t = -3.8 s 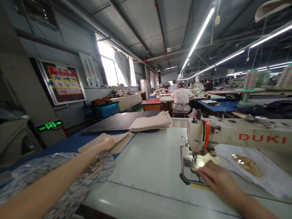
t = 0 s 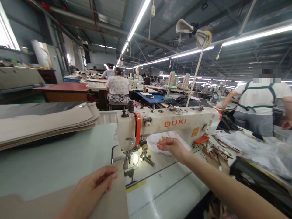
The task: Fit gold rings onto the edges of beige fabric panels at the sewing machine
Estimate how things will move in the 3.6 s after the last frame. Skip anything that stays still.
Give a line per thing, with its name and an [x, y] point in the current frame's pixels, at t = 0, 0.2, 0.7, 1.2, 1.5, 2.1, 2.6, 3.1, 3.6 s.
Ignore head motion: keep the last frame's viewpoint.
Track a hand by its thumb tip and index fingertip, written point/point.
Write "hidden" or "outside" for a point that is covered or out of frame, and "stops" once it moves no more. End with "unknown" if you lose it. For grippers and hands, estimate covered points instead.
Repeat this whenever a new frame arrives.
beige fabric panel: [78, 198] [55, 216] outside stops
small gold ring: [159, 144] [152, 154] [121, 179] [116, 180] [115, 182] [117, 181] [116, 184] [115, 181] [113, 186]
small beige fabric tab: hidden hidden [116, 180] [113, 182] [112, 185] [115, 183] [114, 187] [111, 183] [113, 190]
left hand: [117, 174]/[117, 174] [115, 177]/[117, 176] [115, 183]/[116, 186] [111, 186]/[115, 188] [109, 188]/[114, 190] [112, 186]/[114, 192] [116, 182]/[115, 182] [115, 178]/[115, 177] [109, 189]/[111, 188]
right hand: [156, 147]/[156, 145] [153, 155]/[151, 153] [119, 183]/[121, 181] [114, 183]/[116, 181] [117, 183]/[110, 184] [123, 182]/[111, 187] [119, 182]/[117, 185] [113, 181]/[118, 180] [115, 197]/[114, 184]

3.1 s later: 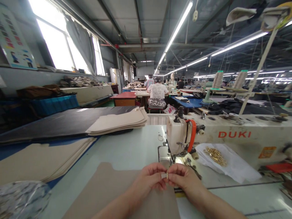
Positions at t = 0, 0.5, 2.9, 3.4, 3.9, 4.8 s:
beige fabric panel with gold ring: [119, 120] [119, 120] hidden hidden hidden [100, 206]
small beige fabric tab: [164, 176] [166, 183] hidden hidden hidden hidden
left hand: [168, 173]/[166, 172] [163, 181]/[163, 181] unknown
right hand: [167, 175]/[168, 175] [168, 190]/[166, 178] [170, 198]/[169, 198] [168, 198]/[168, 199] [168, 201]/[169, 201] [165, 197]/[167, 199]

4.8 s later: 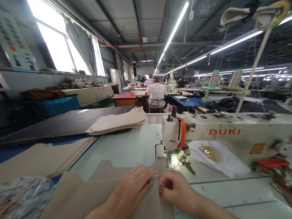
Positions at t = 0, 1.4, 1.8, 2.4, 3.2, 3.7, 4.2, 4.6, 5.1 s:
beige fabric panel: [116, 173] [116, 173] [116, 173] [116, 173] [116, 173] [116, 173] [116, 173] [121, 199] [124, 204]
beige fabric panel with gold ring: [98, 198] [116, 120] [115, 120] [120, 121] stops
small gold ring: hidden hidden hidden [162, 183] [163, 174] [161, 174] [162, 174] [166, 174] hidden
small beige fabric tab: hidden hidden hidden [164, 185] [163, 176] [163, 175] [164, 174] [170, 171] [166, 169]
left hand: [148, 182]/[157, 178] [135, 116]/[134, 113] [135, 117]/[133, 115] [162, 185]/[166, 184] [161, 175]/[161, 174] [159, 175]/[161, 175] [158, 176]/[162, 172] [161, 173]/[166, 163] [165, 173]/[166, 177]

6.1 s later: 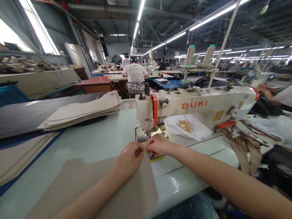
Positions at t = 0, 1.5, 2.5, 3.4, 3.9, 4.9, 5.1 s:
beige fabric panel: [98, 189] [99, 186] [97, 186] [98, 185] [96, 187] [108, 172] [107, 172]
left hand: [140, 152]/[144, 152] [143, 151]/[144, 156] [145, 150]/[146, 156] [146, 149]/[146, 155] [144, 152]/[148, 153] [150, 141]/[152, 142] [149, 141]/[152, 142]
right hand: [148, 150]/[148, 152] [149, 162]/[151, 161] [148, 163]/[149, 165] [148, 162]/[148, 162] [149, 161]/[149, 160] [152, 149]/[152, 149] [152, 148]/[153, 148]

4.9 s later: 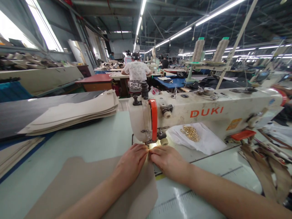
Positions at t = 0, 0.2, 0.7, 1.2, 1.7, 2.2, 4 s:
beige fabric panel: [98, 187] [97, 189] [93, 197] [91, 197] [97, 191] [95, 196] [14, 203]
left hand: [148, 153]/[152, 154] [148, 153]/[151, 154] [146, 154]/[151, 152] [146, 158]/[151, 154] [146, 154]/[151, 151] [146, 155]/[150, 150] outside
right hand: [151, 162]/[151, 162] [151, 161]/[152, 161] [150, 162]/[151, 161] [151, 168]/[152, 167] [151, 164]/[152, 164] [151, 165]/[151, 165] [152, 169]/[148, 173]

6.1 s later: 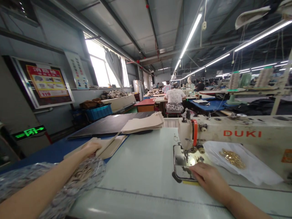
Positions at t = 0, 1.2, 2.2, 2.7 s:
beige fabric panel: [91, 148] [142, 175] [157, 186] [145, 176]
left hand: [104, 144]/[102, 149] [185, 196]/[185, 197] [74, 176]/[71, 180] unknown
right hand: [193, 171]/[189, 173] [191, 171]/[187, 169] [179, 189]/[173, 179] [177, 182]/[172, 176]

